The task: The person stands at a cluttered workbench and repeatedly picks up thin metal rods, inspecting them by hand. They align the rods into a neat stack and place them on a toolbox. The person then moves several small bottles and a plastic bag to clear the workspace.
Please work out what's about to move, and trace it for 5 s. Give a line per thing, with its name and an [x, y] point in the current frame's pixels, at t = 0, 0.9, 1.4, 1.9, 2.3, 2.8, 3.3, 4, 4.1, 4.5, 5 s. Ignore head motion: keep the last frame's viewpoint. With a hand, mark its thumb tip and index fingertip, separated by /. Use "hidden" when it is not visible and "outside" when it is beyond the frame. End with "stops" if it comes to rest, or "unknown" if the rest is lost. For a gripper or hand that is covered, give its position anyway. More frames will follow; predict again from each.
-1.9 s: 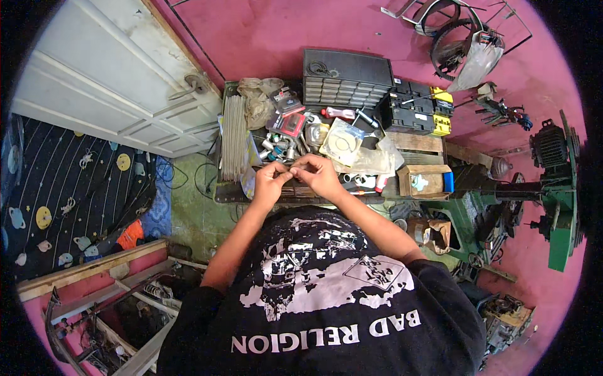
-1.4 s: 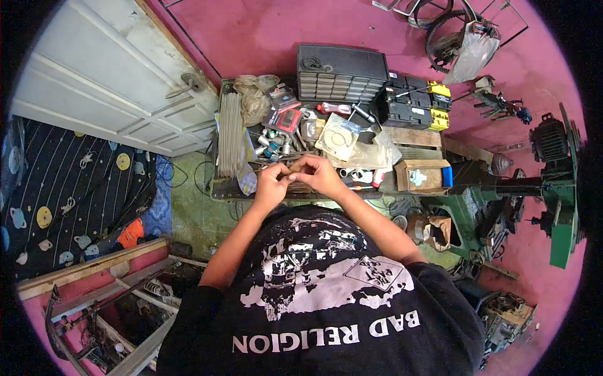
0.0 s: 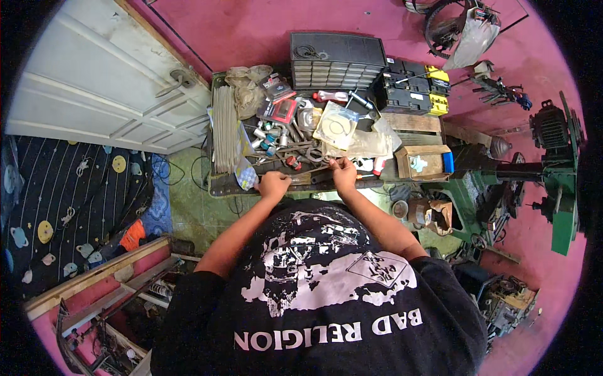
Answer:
bundle of thin rusty metal rods: [300, 180] [287, 181] [295, 183] [296, 166] [292, 169] [292, 170] [292, 170] [294, 179] stops
left hand: [289, 180]/[285, 179] [273, 184]/[270, 172] [286, 192]/[285, 180] [289, 180]/[285, 167] [290, 178]/[288, 160] [286, 179]/[285, 165] [291, 183]/[288, 165] [282, 189]/[280, 178] [278, 189]/[275, 179] [264, 169]/[259, 162] [275, 169]/[273, 162]
right hand: [330, 160]/[334, 166] [301, 185]/[310, 173] [302, 182]/[304, 176] [297, 177]/[301, 147] [290, 180]/[290, 161] [289, 180]/[290, 163] [291, 184]/[294, 161] [304, 184]/[305, 170] [306, 185]/[307, 171] [288, 166]/[286, 157] [282, 162]/[284, 158]

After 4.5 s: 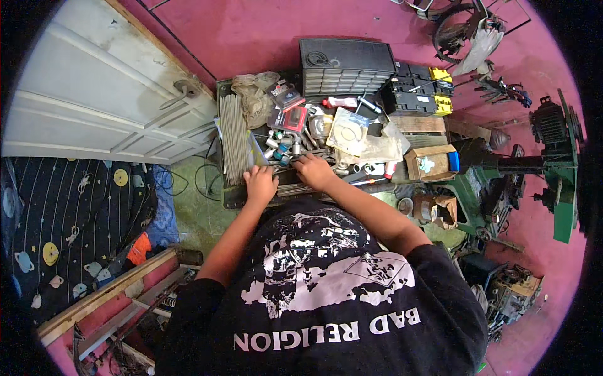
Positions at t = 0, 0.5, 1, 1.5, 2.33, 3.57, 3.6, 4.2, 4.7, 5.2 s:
thin metal rod: hidden [289, 171] [303, 168] [325, 173] [343, 187] [329, 184] [328, 184] [322, 190] [324, 186] [313, 180]
left hand: [276, 178]/[271, 172] [289, 179]/[287, 172] [304, 176]/[303, 169] [322, 174]/[326, 172] [341, 190]/[340, 185] [329, 186]/[327, 185] [327, 185]/[326, 182] [317, 176]/[317, 172] [323, 188]/[320, 187] [294, 188]/[289, 187]
right hand: [301, 174]/[298, 166] [297, 171]/[298, 168] [305, 172]/[312, 171] [331, 171]/[333, 172] [348, 190]/[349, 183] [334, 184]/[336, 186] [333, 183]/[335, 185] [335, 174]/[332, 178] [329, 189]/[328, 181] [336, 176]/[339, 174]

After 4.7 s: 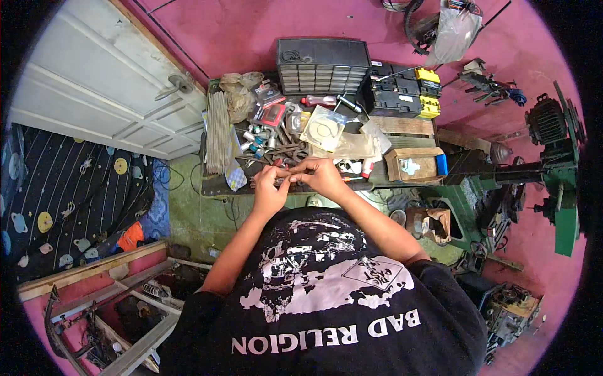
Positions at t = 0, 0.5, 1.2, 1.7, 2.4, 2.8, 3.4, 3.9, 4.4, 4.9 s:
thin metal rod: hidden hidden hidden hidden hidden [265, 162] [264, 162] [264, 162] [264, 170] [267, 174]
left hand: [290, 178]/[286, 176] [270, 182]/[266, 181] [279, 183]/[275, 184] [278, 184]/[275, 183] [259, 173]/[261, 165] [262, 169]/[262, 165] [262, 164]/[261, 161] [262, 166]/[263, 166] [268, 174]/[268, 171] [269, 176]/[266, 173]
right hand: [293, 178]/[293, 170] [312, 173]/[315, 171] [314, 176]/[317, 175] [289, 181]/[295, 177] [272, 167]/[274, 166] [266, 172]/[271, 164] [267, 165]/[268, 162] [266, 164]/[268, 163] [267, 168]/[271, 168] [271, 174]/[271, 171]

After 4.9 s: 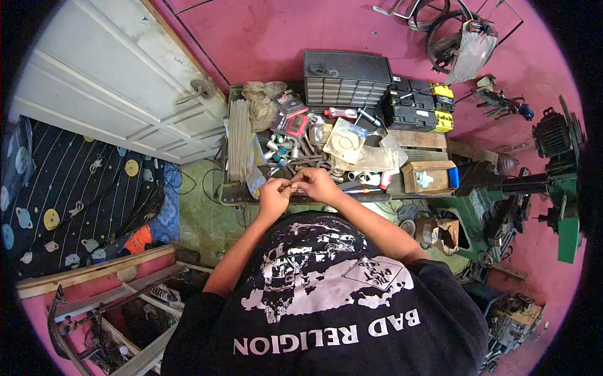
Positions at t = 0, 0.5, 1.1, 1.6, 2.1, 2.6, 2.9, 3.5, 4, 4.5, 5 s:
thin metal rod: [291, 184] [297, 181] [297, 182] [299, 181] [302, 184] [318, 187] [315, 189] hidden hidden hidden hidden
left hand: [292, 186]/[290, 183] [293, 188]/[291, 184] [294, 188]/[292, 185] [293, 187]/[293, 184] [291, 192]/[288, 189] [297, 192]/[292, 192] [298, 195]/[293, 193] [283, 189]/[280, 184] [270, 173]/[271, 166] [271, 172]/[271, 169] [282, 172]/[280, 167]
right hand: [295, 184]/[295, 181] [308, 168]/[301, 170] [308, 169]/[299, 176] [310, 169]/[302, 175] [315, 181]/[317, 181] [336, 183]/[340, 189] [328, 185]/[333, 187] [299, 188]/[299, 179] [286, 174]/[288, 172] [284, 170]/[285, 168] [288, 170]/[289, 164]

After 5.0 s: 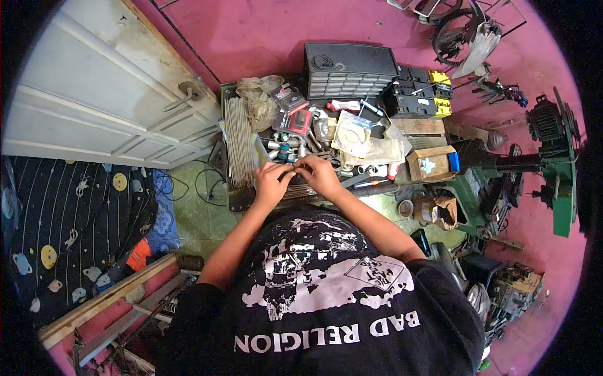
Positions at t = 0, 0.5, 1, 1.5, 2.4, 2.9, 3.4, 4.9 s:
thin metal rod: [294, 168] [297, 167] [295, 171] [295, 183] [294, 168] [301, 173] [330, 184] hidden
long gray metal rod: hidden hidden hidden [308, 173] [310, 162] stops
left hand: [293, 174]/[290, 168] [293, 172]/[290, 166] [294, 174]/[291, 170] [293, 171]/[292, 169] [301, 176]/[299, 173] [307, 188]/[307, 187] [309, 194]/[300, 195] [285, 184]/[282, 169]
right hand: [299, 172]/[299, 166] [306, 166]/[304, 159] [300, 172]/[301, 170] [300, 169]/[298, 166] [306, 163]/[307, 165] [321, 173]/[319, 176] [343, 178]/[346, 177] [298, 173]/[297, 170]

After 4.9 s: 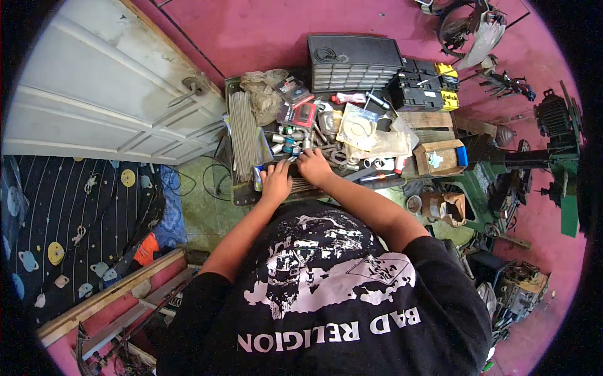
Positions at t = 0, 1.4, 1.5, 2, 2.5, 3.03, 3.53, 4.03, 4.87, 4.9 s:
bundle of thin rusty metal rods: [301, 186] [301, 186] [301, 186] [301, 186] [301, 186] [301, 186] [301, 186] [301, 186] [320, 184] [320, 184]
thin metal rod: [293, 162] [307, 165] [310, 165] [318, 165] [322, 169] [328, 179] [335, 178] [330, 177] [316, 179] [316, 179]
left hand: [290, 178]/[287, 162] [310, 167]/[306, 166] [312, 168]/[309, 168] [316, 166]/[317, 167] [322, 173]/[318, 171] [322, 179]/[317, 178] [311, 185]/[305, 185] stops
right hand: [303, 167]/[303, 164] [312, 166]/[311, 163] [314, 166]/[314, 164] [322, 164]/[320, 164] [326, 171]/[325, 165] [333, 177]/[335, 175] [354, 171]/[358, 170] [346, 169]/[351, 171] [325, 182]/[329, 181] [324, 183]/[328, 180]

